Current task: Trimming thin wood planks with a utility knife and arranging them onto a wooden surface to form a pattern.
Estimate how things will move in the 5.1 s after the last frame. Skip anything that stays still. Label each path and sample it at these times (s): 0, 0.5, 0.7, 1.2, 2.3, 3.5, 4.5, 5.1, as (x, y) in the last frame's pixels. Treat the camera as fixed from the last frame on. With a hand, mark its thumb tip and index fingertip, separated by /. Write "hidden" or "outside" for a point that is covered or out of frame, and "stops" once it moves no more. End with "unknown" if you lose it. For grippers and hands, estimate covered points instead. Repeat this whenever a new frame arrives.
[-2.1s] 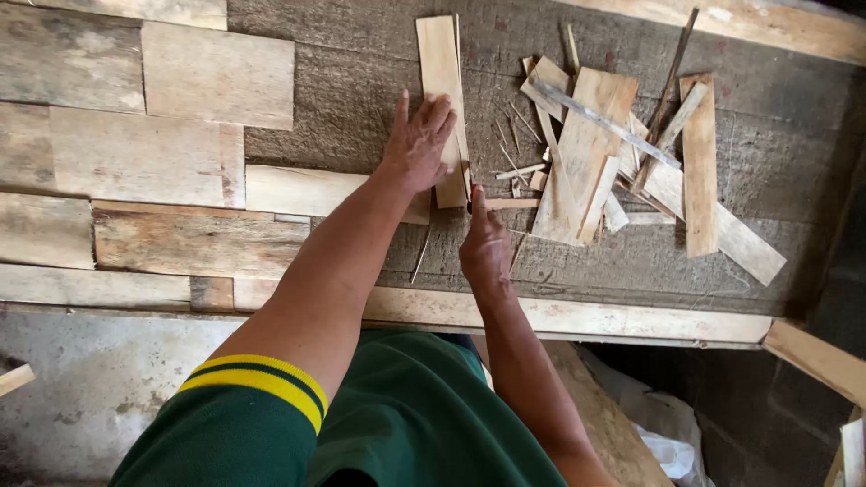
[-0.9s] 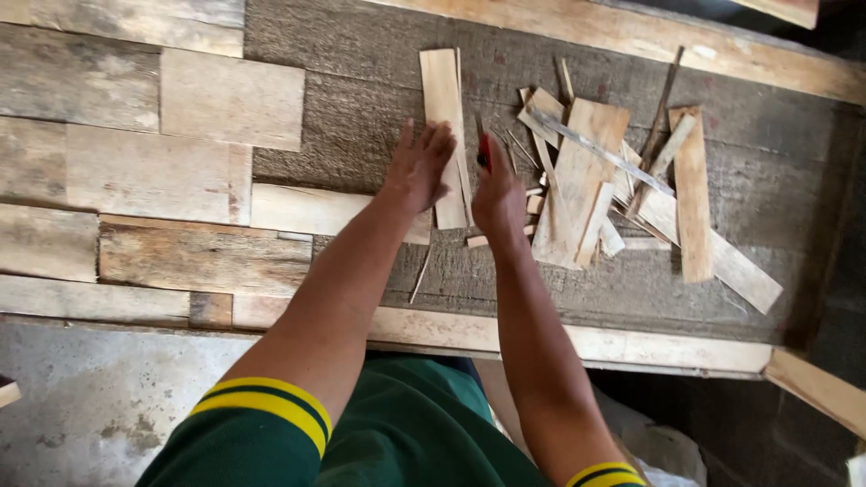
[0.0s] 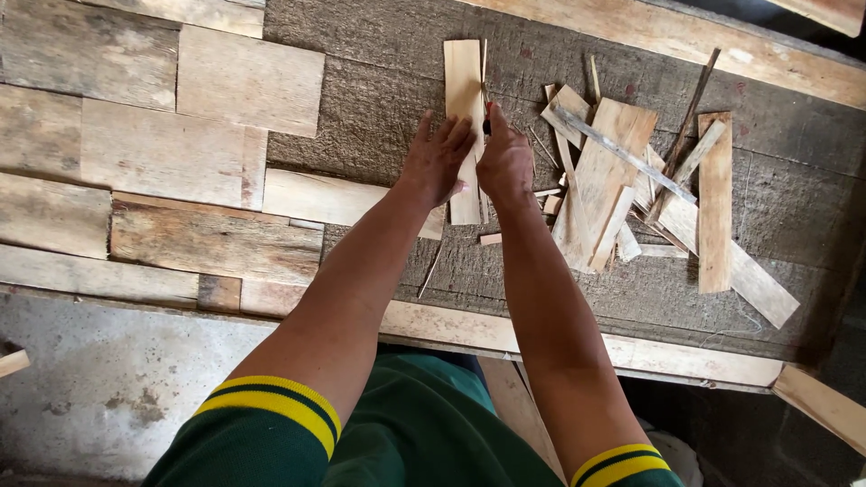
red utility knife: (487, 114) (483, 150) (486, 169) (543, 195) (495, 209) (498, 235) (493, 252) (498, 272)
left hand: (463, 186)/(475, 131) (464, 187)/(474, 129) (444, 183)/(478, 131) (450, 172)/(481, 133) (458, 206)/(485, 189) (459, 213)/(486, 195) (459, 218)/(486, 194) (452, 224)/(486, 195)
right hand: (493, 143)/(503, 106) (495, 184)/(496, 139) (498, 199)/(495, 156) (547, 221)/(552, 181) (503, 233)/(505, 199) (506, 253)/(507, 226) (497, 286)/(502, 247) (505, 296)/(505, 264)

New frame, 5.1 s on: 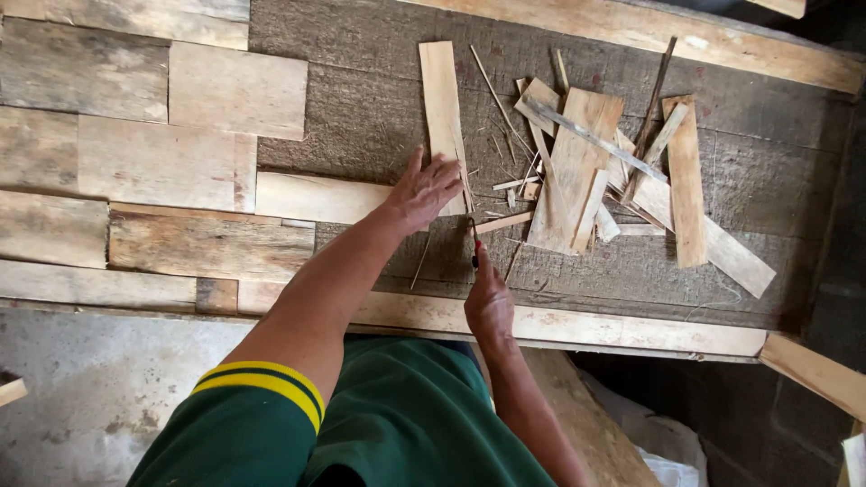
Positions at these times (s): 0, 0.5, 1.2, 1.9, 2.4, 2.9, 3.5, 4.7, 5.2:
red utility knife: (478, 252) (482, 208) (496, 212) (548, 212) (550, 231) stops
pale thin plank with split edge: (442, 129) (443, 125) (444, 125) (446, 127) (445, 121) (441, 121) (345, 184) (357, 153) (357, 152)
left hand: (431, 210)/(461, 180) (437, 195)/(463, 178) (434, 199)/(464, 179) (400, 168)/(399, 158) (345, 234)/(340, 226) (313, 238)/(311, 229) (253, 176)/(263, 168) (272, 202)/(269, 178) (280, 204)/(274, 172)
right hand: (488, 276)/(484, 245) (489, 222)/(486, 196) (497, 229)/(494, 197) (523, 229)/(542, 205) (442, 205)/(471, 190) (456, 197)/(468, 197) (443, 199)/(440, 201) (447, 152)/(457, 152) (439, 154)/(447, 153)

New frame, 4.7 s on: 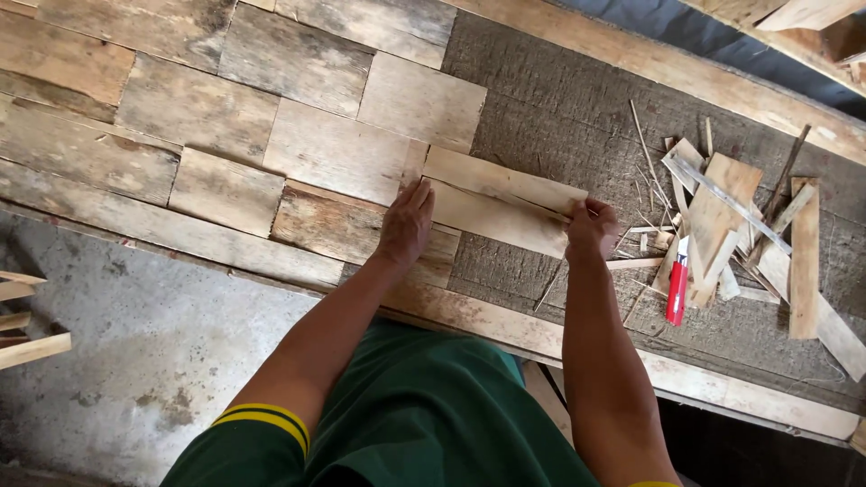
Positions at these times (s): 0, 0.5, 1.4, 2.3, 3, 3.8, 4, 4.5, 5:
narrow orange-brown plank: (804, 258) (804, 258) (804, 258) (804, 258) (804, 258) (804, 258) (804, 258) (804, 258) (788, 276)
left hand: (425, 210)/(430, 188) (427, 213)/(430, 184) (430, 212)/(430, 180) (416, 196)/(444, 156) (427, 192)/(446, 155) (425, 206)/(418, 173) (419, 277)/(417, 260) (420, 337)/(419, 330) (446, 344)/(447, 334)
right hand: (579, 200)/(585, 202) (576, 200)/(580, 201) (574, 201)/(579, 199) (580, 201)/(581, 203) (577, 204)/(579, 204) (610, 272)/(609, 273) (593, 309)/(602, 305) (721, 319)/(736, 313) (752, 340)/(808, 333)

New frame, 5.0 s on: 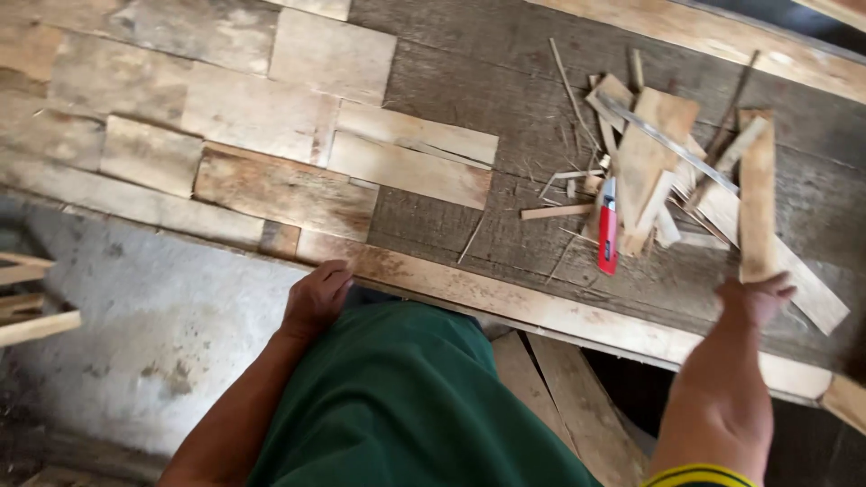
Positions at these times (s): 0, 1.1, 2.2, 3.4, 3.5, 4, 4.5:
narrow orange-brown plank: (756, 198) (752, 278) (446, 162) (454, 165) stops
left hand: (349, 283)/(349, 272) (482, 309)/(494, 264) (420, 183)/(435, 158) (421, 185)/(446, 161) (420, 186)/(445, 160) (421, 187)/(444, 163) (429, 185)/(451, 166)
right hand: (723, 274)/(781, 258) (732, 314)/(693, 307) (413, 242)/(448, 242) (413, 241)/(453, 228) (412, 241)/(454, 228) (411, 243)/(455, 231) (410, 245)/(452, 235)

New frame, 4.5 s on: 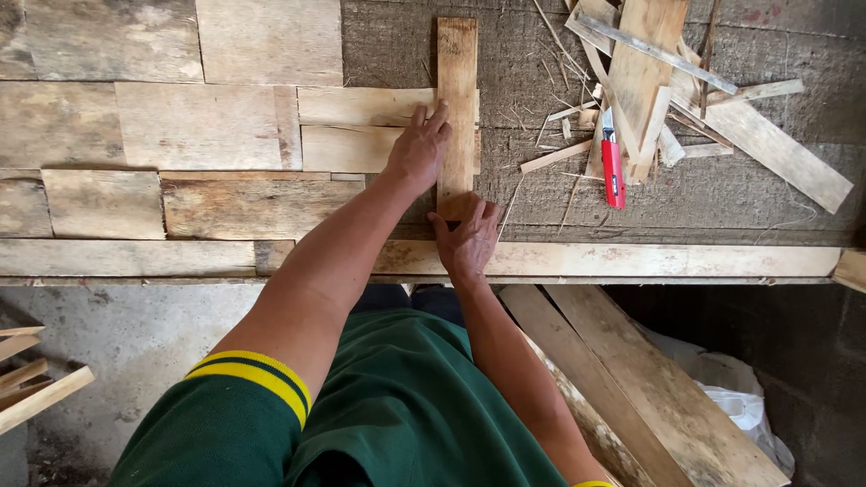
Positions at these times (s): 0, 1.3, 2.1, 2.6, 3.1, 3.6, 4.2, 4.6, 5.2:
red utility knife: (612, 162) (588, 135) (470, 122) (470, 133) (471, 152) (471, 183) (472, 213) (479, 126) (478, 130)
left hand: (432, 145)/(450, 117) (445, 183)/(456, 116) (447, 164)/(459, 100) (449, 165)/(461, 104) (443, 168)/(460, 112) (442, 158)/(459, 111) (435, 159)/(460, 110) (446, 166)/(462, 104) (443, 167)/(462, 103)
right hand: (429, 219)/(472, 198) (595, 151)/(577, 148) (463, 153)/(481, 117) (464, 164)/(482, 126) (470, 189)/(480, 153) (478, 223)/(482, 178) (479, 257)/(481, 212) (482, 160)/(487, 122) (480, 162)/(484, 121)

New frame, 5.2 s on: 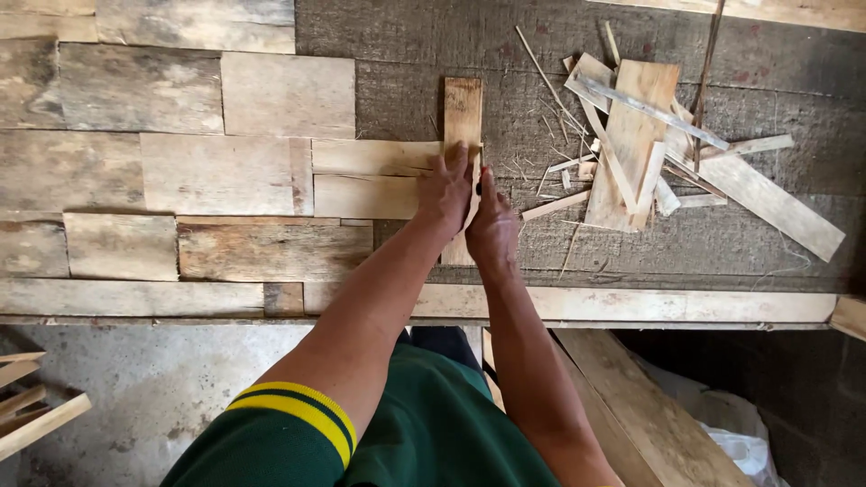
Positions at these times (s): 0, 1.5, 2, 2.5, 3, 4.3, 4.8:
red utility knife: (483, 177) (496, 204) (487, 173) (485, 192) (484, 218) (491, 225) (484, 233)
left hand: (449, 207)/(468, 148) (449, 208)/(468, 158) (454, 209)/(473, 142) (448, 211)/(472, 157) (453, 200)/(470, 154) (453, 202)/(468, 161) (467, 208)/(473, 154)
right hand: (484, 203)/(488, 165) (502, 233)/(502, 193) (491, 197)/(495, 161) (490, 215)/(490, 183) (489, 257)/(490, 212) (497, 251)/(499, 217) (490, 267)/(492, 227)

